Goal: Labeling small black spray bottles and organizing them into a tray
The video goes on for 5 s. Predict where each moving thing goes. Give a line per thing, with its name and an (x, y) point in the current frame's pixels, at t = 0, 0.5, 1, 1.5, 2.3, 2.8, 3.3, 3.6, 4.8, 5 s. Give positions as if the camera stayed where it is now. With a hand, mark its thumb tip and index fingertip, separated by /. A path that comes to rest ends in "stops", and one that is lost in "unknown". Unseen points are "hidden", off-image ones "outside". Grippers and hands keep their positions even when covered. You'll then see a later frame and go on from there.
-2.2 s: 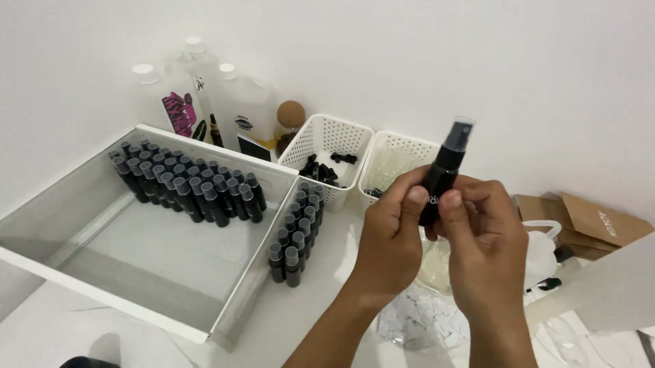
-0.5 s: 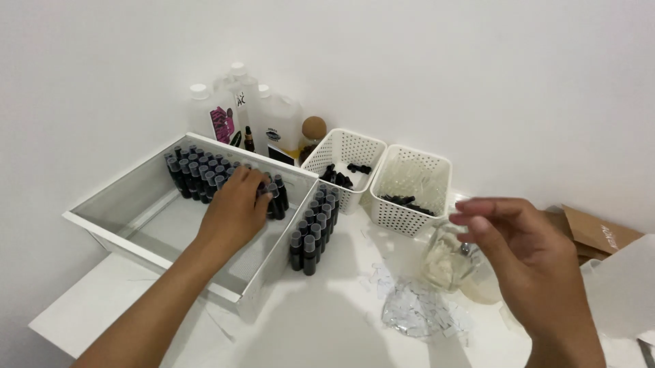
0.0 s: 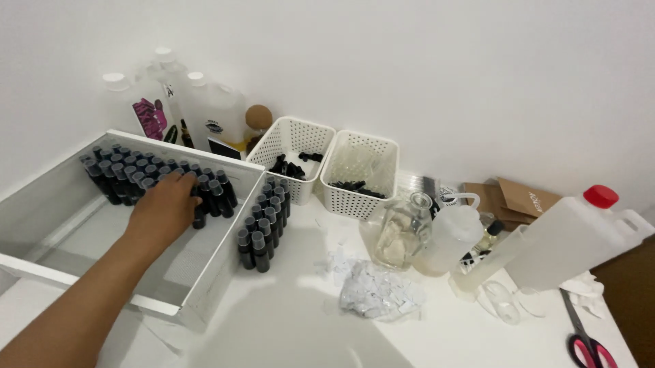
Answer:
small clear logo sticker: hidden hidden hidden hidden hidden (419, 296) (383, 222) (373, 194) (375, 180) (376, 179)
left hand: (192, 199)/(191, 185) (191, 203)/(185, 187) (198, 204)/(195, 193) (316, 266)/(317, 252) (333, 297)/(337, 286) (346, 284)/(351, 273) (379, 220)/(385, 225) (369, 194)/(375, 198) (362, 186)/(371, 179) (366, 188)/(375, 176)

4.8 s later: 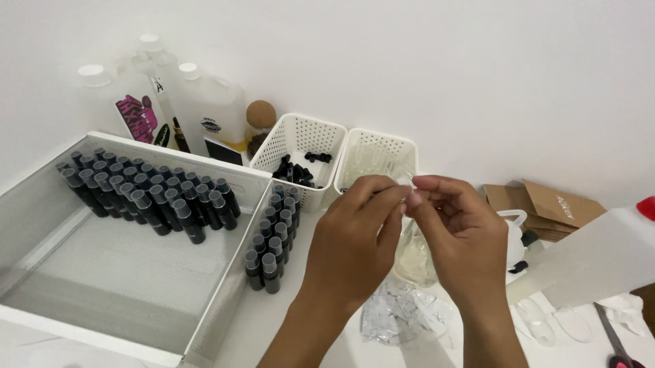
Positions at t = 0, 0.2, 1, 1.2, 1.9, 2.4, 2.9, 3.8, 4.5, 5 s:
small clear logo sticker: (408, 193) (409, 192) (403, 194) (401, 195) (404, 197) (404, 199) (402, 199) (391, 206) (410, 204) (411, 203)
left hand: (394, 202)/(405, 193) (399, 205)/(409, 190) (394, 198)/(405, 193) (393, 196)/(402, 192) (393, 199)/(403, 192) (391, 201)/(403, 195) (395, 201)/(406, 198) (384, 202)/(392, 198) (399, 209)/(407, 200) (402, 208)/(410, 200)
right hand: (414, 198)/(416, 184) (415, 199)/(427, 180) (408, 200)/(407, 192) (406, 202)/(404, 192) (411, 204)/(404, 192) (407, 206)/(404, 196) (409, 204)/(400, 197) (401, 217)/(401, 205) (413, 209)/(408, 204) (416, 209)/(409, 204)

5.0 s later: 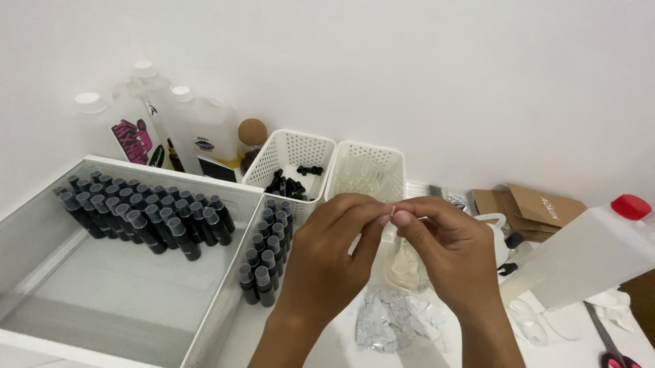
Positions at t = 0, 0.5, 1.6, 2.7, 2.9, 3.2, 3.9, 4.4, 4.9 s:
small clear logo sticker: (392, 211) (394, 215) (392, 210) (476, 195) (475, 196) (458, 199) (375, 222) stops
left hand: (383, 216)/(389, 208) (388, 217)/(387, 217) (389, 217)/(387, 212) (410, 328)/(410, 340) (423, 352)/(417, 346) (426, 287)/(423, 296) (363, 223)/(367, 239) (362, 219)/(364, 233) (351, 225)/(347, 237)
right hand: (398, 216)/(392, 212) (404, 215)/(394, 217) (402, 215)/(395, 215) (496, 197)/(489, 200) (495, 199)/(487, 200) (475, 202)/(468, 203) (389, 223)/(387, 218) (387, 223)/(383, 216) (394, 222)/(396, 225)

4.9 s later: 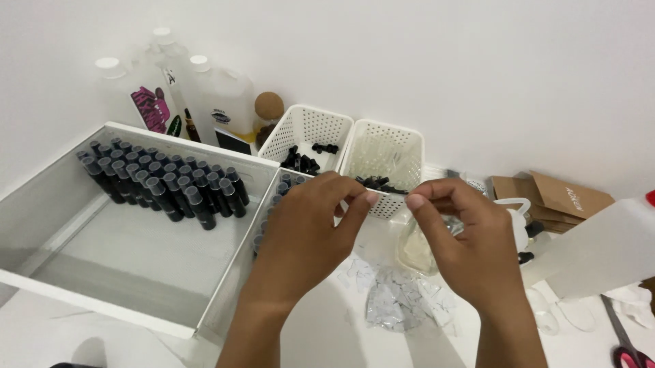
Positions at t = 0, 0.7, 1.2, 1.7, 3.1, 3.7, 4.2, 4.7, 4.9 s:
small black spray bottle: hidden (282, 262) (298, 220) (379, 180) (395, 178) stops
small clear logo sticker: (392, 195) (423, 201) (393, 211) hidden (401, 186) stops
left hand: (371, 200)/(366, 213) (280, 251)/(267, 240) (287, 216)/(289, 205) (363, 168)/(352, 135) (389, 202)/(399, 177) (392, 197)/(402, 169) (388, 192)/(404, 177) stops
right hand: (415, 200)/(416, 203) (442, 193)/(443, 187) (401, 213)/(421, 169) (393, 204)/(421, 165) (411, 186)/(403, 187) (406, 188)/(399, 193) stops

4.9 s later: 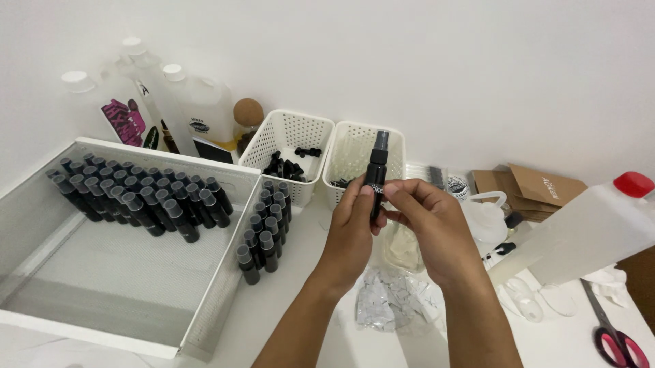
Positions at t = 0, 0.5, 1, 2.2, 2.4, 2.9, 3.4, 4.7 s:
small black spray bottle: (376, 177) (373, 176) (370, 171) (395, 171) (394, 168) (425, 177) (320, 204) hidden
small clear logo sticker: (377, 189) (375, 190) (372, 188) (388, 196) (386, 201) (397, 213) hidden hidden
left hand: (365, 192)/(383, 179) (363, 190)/(381, 182) (360, 187)/(378, 175) (376, 188)/(397, 171) (372, 188)/(393, 170) (383, 196)/(413, 167) (315, 209)/(316, 198) (261, 216)/(261, 209)
right hand: (383, 188)/(376, 191) (379, 189)/(375, 188) (389, 181)/(381, 177) (393, 194)/(395, 188) (396, 195)/(396, 188) (406, 207)/(407, 177) (338, 236)/(338, 209) (540, 230)/(533, 227)

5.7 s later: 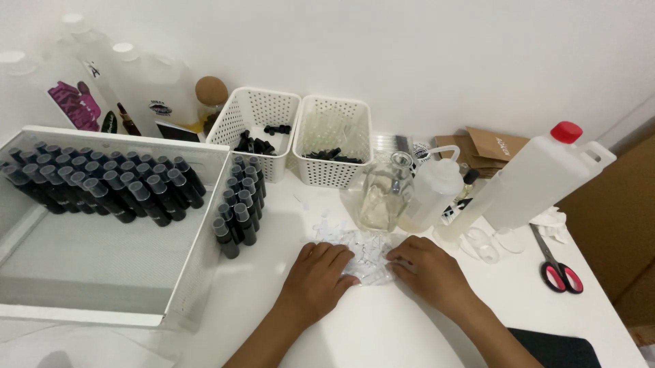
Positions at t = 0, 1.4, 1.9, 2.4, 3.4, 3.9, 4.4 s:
small clear logo sticker: hidden (359, 158) (328, 140) (337, 135) (350, 132) stops
left hand: (355, 279)/(350, 259) (352, 159)/(352, 151) (324, 138)/(331, 133) (326, 138)/(337, 136) (324, 161)/(349, 130) (323, 160)/(349, 130) (329, 154)/(348, 130)
right hand: (392, 267)/(389, 259) (360, 172)/(364, 151) (332, 150)/(335, 142) (341, 142)/(340, 134) (357, 141)/(348, 138) stops

